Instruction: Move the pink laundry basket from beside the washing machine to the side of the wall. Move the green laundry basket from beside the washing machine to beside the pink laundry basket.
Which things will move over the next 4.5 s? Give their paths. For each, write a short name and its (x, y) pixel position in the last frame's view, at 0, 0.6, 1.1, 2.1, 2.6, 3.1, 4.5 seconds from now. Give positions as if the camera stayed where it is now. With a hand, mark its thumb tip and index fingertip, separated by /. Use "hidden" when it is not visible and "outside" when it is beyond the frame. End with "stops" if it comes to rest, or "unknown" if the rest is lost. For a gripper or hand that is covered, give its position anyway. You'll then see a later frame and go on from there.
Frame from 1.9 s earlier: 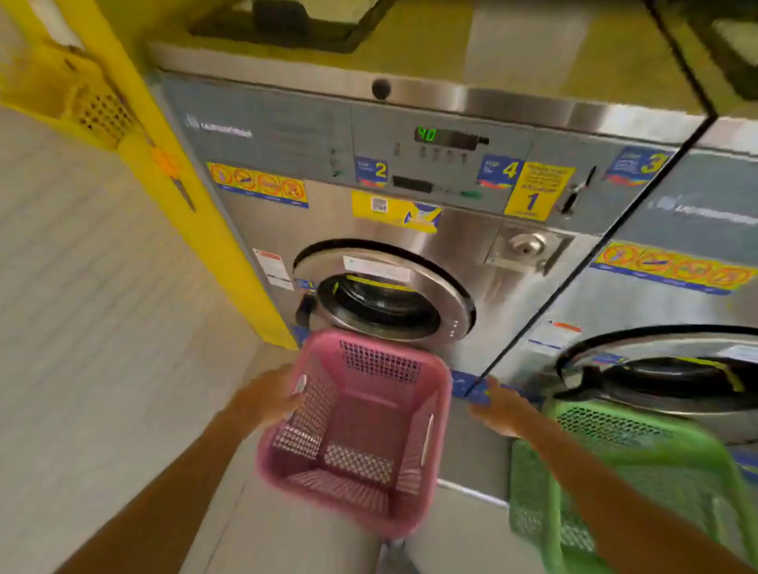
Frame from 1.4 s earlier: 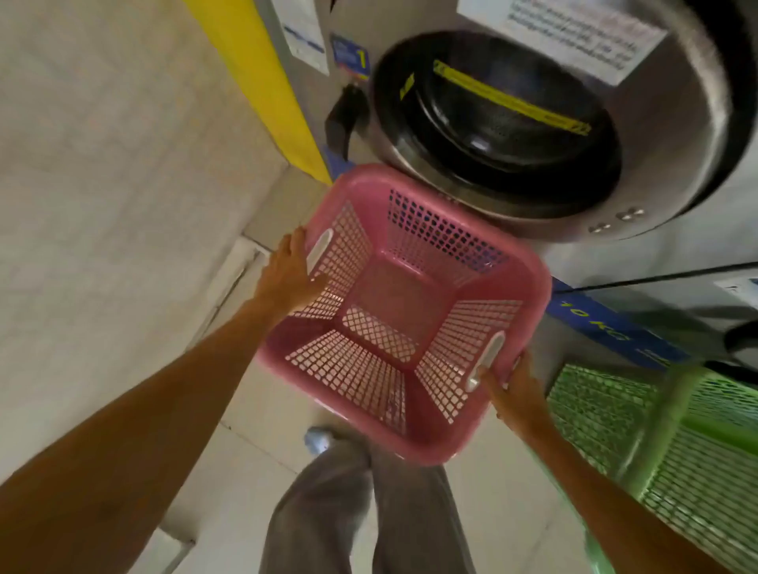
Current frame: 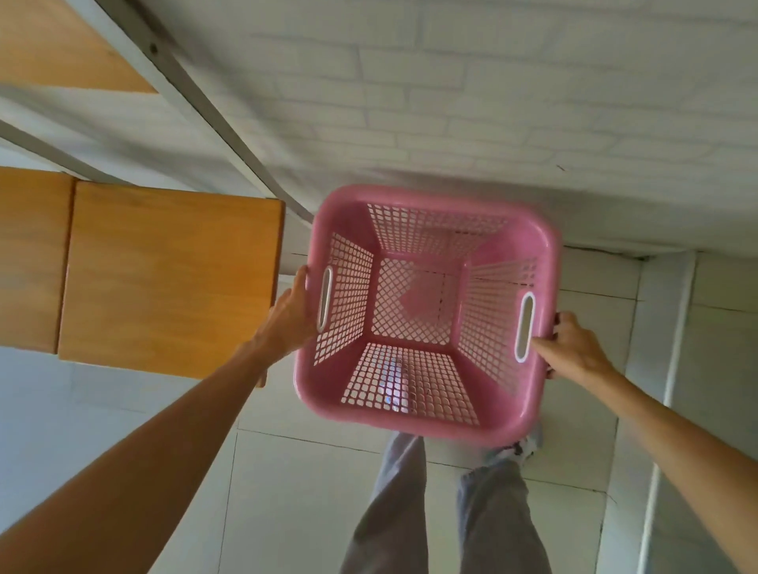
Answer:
pink laundry basket: (424, 312) (407, 291) (377, 282) stops
left hand: (326, 315)/(310, 269) (310, 293)/(308, 253) (411, 356)/(385, 248) outside outside outside outside
right hand: (532, 345)/(542, 329) (507, 316)/(527, 296) (682, 454)/(694, 422) unknown

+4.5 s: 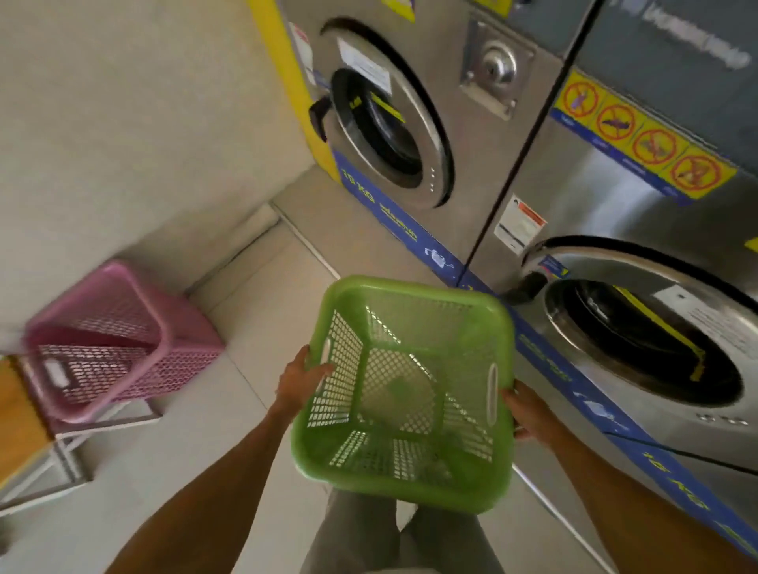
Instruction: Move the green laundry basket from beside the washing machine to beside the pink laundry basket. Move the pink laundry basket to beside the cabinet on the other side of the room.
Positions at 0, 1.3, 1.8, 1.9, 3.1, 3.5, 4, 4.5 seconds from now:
pink laundry basket: (118, 346) (118, 346) (118, 346) (118, 346) (133, 338) (139, 338) (65, 342) outside
green laundry basket: (405, 391) (202, 243) (214, 243) (212, 240) stops
left hand: (336, 361)/(314, 344) (143, 287)/(122, 272) (165, 284)/(150, 270) (163, 280)/(149, 265) (39, 362)/(17, 360) (40, 372)/(21, 364) outside outside
right hand: (499, 387)/(502, 385) (248, 199)/(260, 199) (257, 211)/(268, 212) (254, 207)/(264, 208) (126, 297)/(130, 275) (140, 304)/(135, 277) (31, 271)/(28, 251) outside

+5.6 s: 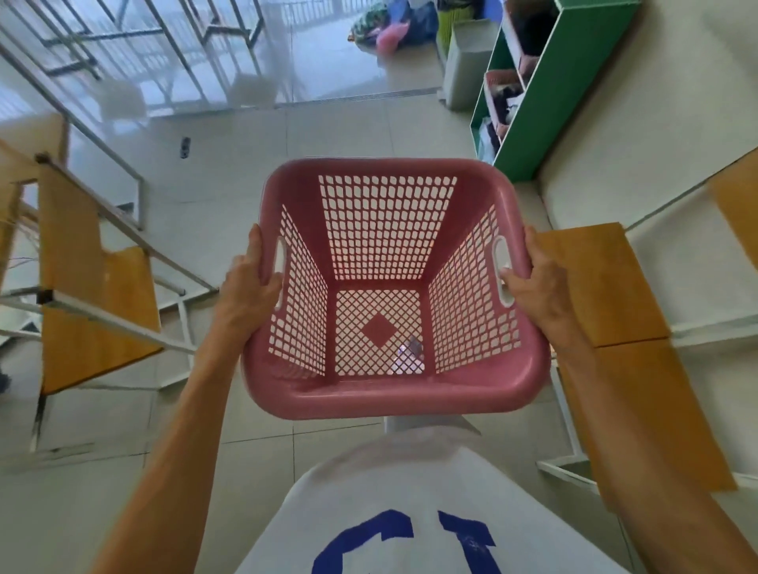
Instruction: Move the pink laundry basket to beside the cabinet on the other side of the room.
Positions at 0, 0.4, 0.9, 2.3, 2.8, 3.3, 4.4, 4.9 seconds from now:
pink laundry basket: (392, 289) (420, 141) (483, 28) (554, 127) (561, 158) (559, 160) (541, 139) (541, 139)
left hand: (282, 271)/(257, 222) (336, 113)/(320, 75) outside (534, 89)/(555, 81) (534, 125)/(560, 114) (528, 131)/(556, 117) outside (516, 32)/(542, 47)
right hand: (499, 265)/(524, 222) (517, 126)/(542, 91) (573, 58)/(610, 22) (573, 170)/(594, 179) (571, 201)/(589, 200) (570, 201)/(593, 207) (581, 32)/(594, 76) (521, 111)/(514, 159)

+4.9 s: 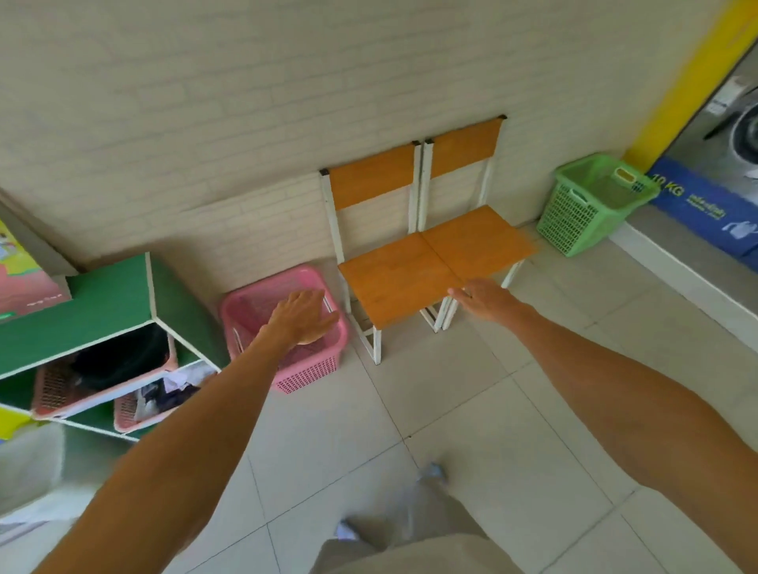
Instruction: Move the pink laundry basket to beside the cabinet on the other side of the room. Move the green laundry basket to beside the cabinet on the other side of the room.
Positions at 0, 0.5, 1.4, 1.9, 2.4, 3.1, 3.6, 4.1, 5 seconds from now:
green laundry basket: (596, 204) (596, 204) (596, 204) (596, 204) (596, 204) (596, 204) (586, 200) (622, 170) (722, 235)
left hand: (348, 314)/(328, 298) (525, 278)/(506, 258) (643, 183)/(621, 176) (679, 157)/(654, 153) (673, 144)/(645, 144) (635, 169)/(613, 169) (591, 187)/(574, 183) (645, 144)/(629, 143) outside
right hand: (455, 289)/(472, 295) (645, 284)/(656, 286) (730, 198)/(739, 203) (742, 171)/(748, 177) (724, 142)/(724, 151) (662, 152)/(661, 150) (632, 169)/(629, 165) (656, 115)/(645, 110) (726, 154)/(699, 143)

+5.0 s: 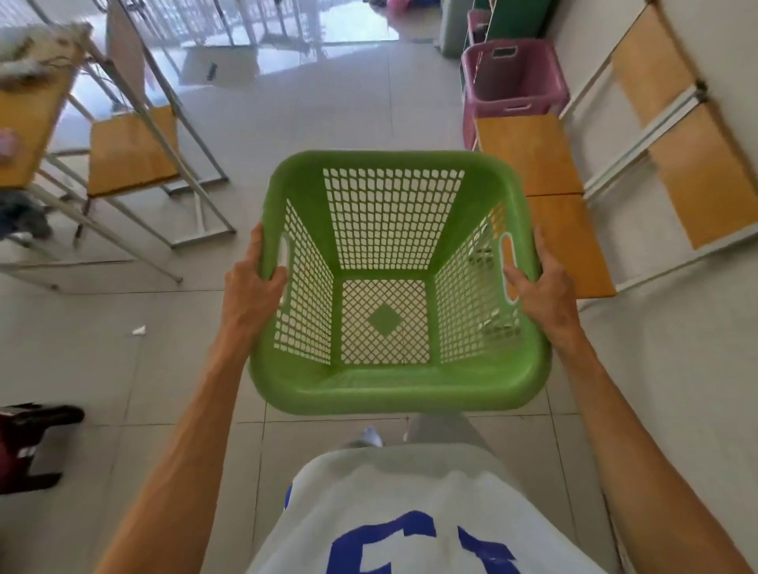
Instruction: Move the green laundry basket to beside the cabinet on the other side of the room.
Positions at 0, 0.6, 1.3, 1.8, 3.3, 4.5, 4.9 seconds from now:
green laundry basket: (397, 284) (405, 115) outside outside (531, 27) (514, 38) (514, 38)
left hand: (284, 262)/(256, 215) (316, 70)/(292, 30) outside outside outside outside outside
right hand: (503, 260)/(539, 221) (487, 62)/(513, 29) outside outside (541, 42)/(555, 52) (535, 17)/(543, 36) outside

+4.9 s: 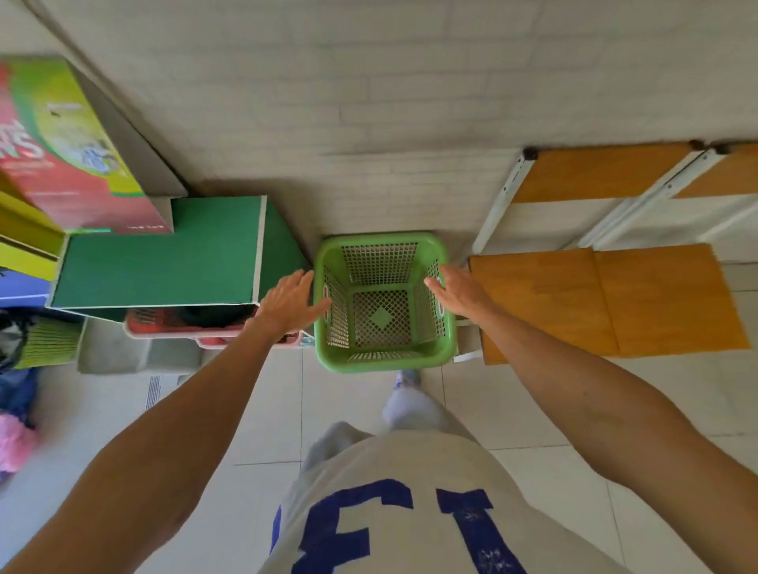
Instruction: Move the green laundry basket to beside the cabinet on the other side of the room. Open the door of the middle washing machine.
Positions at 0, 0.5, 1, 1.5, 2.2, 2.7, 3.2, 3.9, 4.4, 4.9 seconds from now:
left hand: (332, 299)/(312, 273) (358, 333)/(345, 287) (534, 391)/(529, 328) outside outside outside outside outside outside outside
right hand: (426, 279)/(443, 275) (493, 354)/(513, 346) (704, 476)/(719, 469) outside outside outside outside outside outside outside

